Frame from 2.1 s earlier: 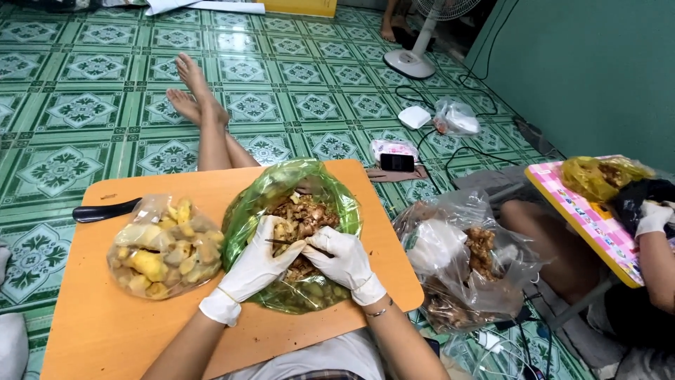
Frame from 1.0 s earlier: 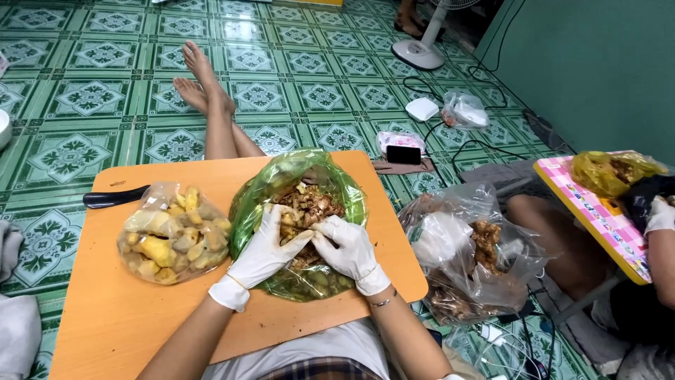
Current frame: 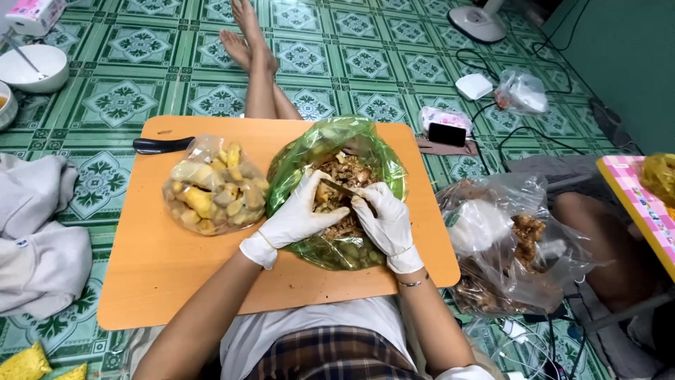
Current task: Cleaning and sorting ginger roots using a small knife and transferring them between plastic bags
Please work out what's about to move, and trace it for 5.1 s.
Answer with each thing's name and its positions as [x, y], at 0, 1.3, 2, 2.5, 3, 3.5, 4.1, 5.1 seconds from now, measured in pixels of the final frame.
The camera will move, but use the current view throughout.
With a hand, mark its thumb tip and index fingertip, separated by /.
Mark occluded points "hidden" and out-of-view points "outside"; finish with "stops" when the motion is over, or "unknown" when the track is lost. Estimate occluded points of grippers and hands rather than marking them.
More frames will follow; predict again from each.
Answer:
partly peeled ginger root: [326, 194] [321, 186] [322, 189] [325, 191] [320, 190] [318, 187] stops
left hand: [347, 213]/[334, 183] [326, 205]/[329, 182] [328, 200]/[327, 182] [330, 206]/[319, 187] [324, 205]/[315, 182] [325, 200]/[315, 176] [325, 194]/[319, 182] [318, 196]/[315, 170]

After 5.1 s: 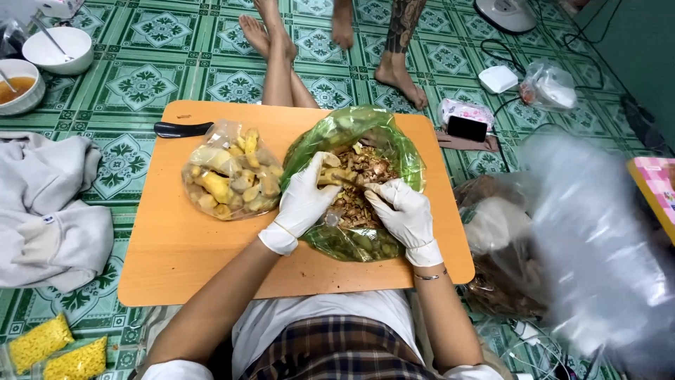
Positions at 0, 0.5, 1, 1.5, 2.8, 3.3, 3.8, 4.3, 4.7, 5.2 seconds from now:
small knife with yellow handle: [359, 185] [367, 175] [362, 187] [354, 190] [372, 176] [387, 170] [388, 165] [379, 172] [390, 163] [365, 183]
partly peeled ginger root: [332, 175] [334, 170] [336, 171] [328, 172] [340, 165] [346, 162] [348, 178] stops
left hand: [336, 187]/[334, 161] [333, 184]/[339, 152] [329, 181]/[333, 145] [322, 184]/[322, 143] [339, 176]/[343, 150] [347, 176]/[354, 138] [373, 190]/[348, 160] [353, 180]/[351, 159] [349, 181]/[342, 161] [363, 200]/[357, 164]
right hand: [366, 194]/[369, 185] [375, 187]/[377, 179] [375, 188]/[377, 190] [371, 193]/[361, 183] [388, 182]/[389, 169] [390, 186]/[396, 170] [395, 181]/[394, 163] [383, 184]/[382, 169] [398, 177]/[392, 163] [382, 193]/[377, 178]

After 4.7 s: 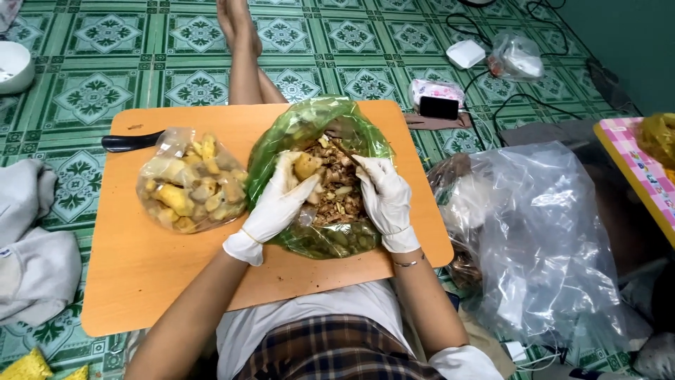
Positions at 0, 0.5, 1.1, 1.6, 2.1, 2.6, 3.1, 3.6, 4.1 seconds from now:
small knife with yellow handle: [350, 157] [326, 180] stops
partly peeled ginger root: [307, 167] [308, 172] [307, 175] [310, 175] [311, 175] [309, 179] [310, 183] stops
left hand: [311, 179]/[303, 159] [327, 198]/[318, 161] [333, 191]/[319, 172] [332, 195]/[320, 177] [327, 190]/[328, 165] [334, 188]/[318, 175] [331, 194]/[319, 180] [331, 192]/[321, 190] [332, 194]/[319, 190]
right hand: [360, 171]/[352, 157] [346, 188]/[337, 174] [352, 187]/[335, 182] [355, 182]/[335, 181] [350, 182]/[335, 179] [338, 189]/[333, 177] [342, 190]/[335, 173] [340, 193]/[332, 178] [339, 192]/[330, 177]

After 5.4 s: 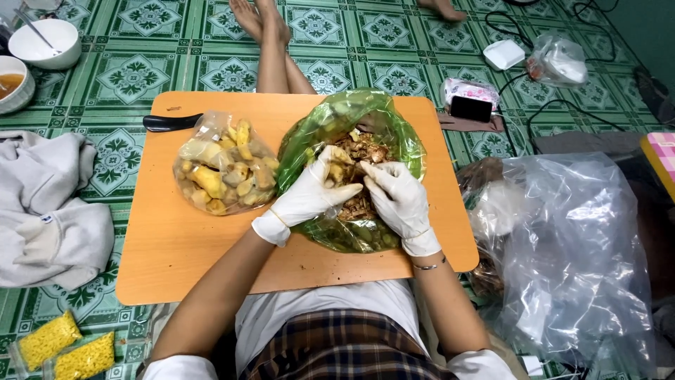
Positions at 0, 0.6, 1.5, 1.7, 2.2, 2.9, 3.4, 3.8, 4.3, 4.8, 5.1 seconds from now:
small knife with yellow handle: [354, 166] [352, 163] [353, 170] [364, 162] [362, 167] [364, 165] [354, 180] [355, 179] [369, 161] [351, 179] [354, 179]
partly peeled ginger root: [337, 168] [338, 165] [339, 163] [335, 161] [332, 161] [330, 160] [328, 159] [328, 158] [331, 159] [327, 167] [328, 167]
left hand: [359, 190]/[347, 164] [342, 181]/[350, 159] [334, 178]/[346, 147] [329, 173]/[341, 145] [327, 175]/[334, 144] [332, 175]/[326, 146] [326, 178]/[325, 145] [324, 177]/[327, 143] [342, 169]/[347, 142] [353, 191]/[342, 159] [353, 194]/[342, 160]
right hand: [370, 177]/[364, 162] [369, 181]/[363, 162] [366, 182]/[360, 169] [374, 175]/[370, 160] [370, 177]/[365, 166] [373, 177]/[368, 166] [375, 183]/[360, 169] [379, 186]/[364, 167] [376, 168]/[380, 176] [367, 175]/[357, 170] [366, 175]/[371, 159]

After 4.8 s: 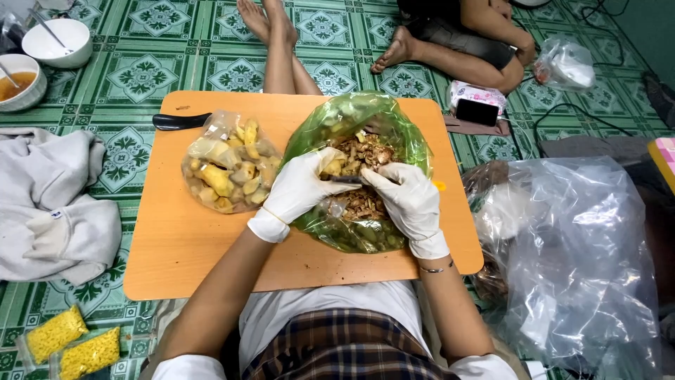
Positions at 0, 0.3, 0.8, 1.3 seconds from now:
right hand: [373, 177]/[363, 172] [372, 177]/[377, 160] [378, 180]/[364, 168] [366, 173]/[377, 177]

